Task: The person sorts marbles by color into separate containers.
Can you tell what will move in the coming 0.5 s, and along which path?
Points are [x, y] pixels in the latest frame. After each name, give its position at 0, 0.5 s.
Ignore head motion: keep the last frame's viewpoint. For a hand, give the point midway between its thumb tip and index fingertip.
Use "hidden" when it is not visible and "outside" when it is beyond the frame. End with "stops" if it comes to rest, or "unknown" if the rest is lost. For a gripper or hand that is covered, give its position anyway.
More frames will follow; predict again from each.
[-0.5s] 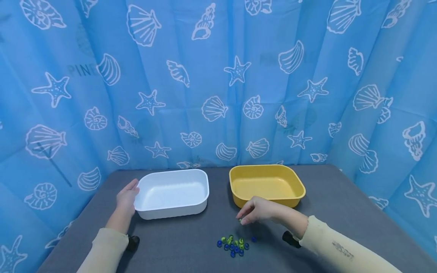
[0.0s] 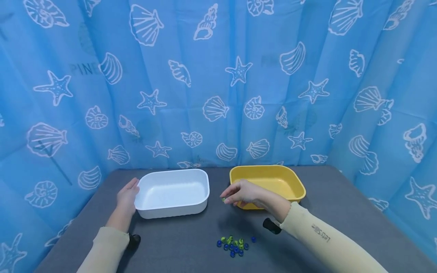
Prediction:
green glass marble: [224, 199] [213, 188]
right hand: [229, 200] [217, 188]

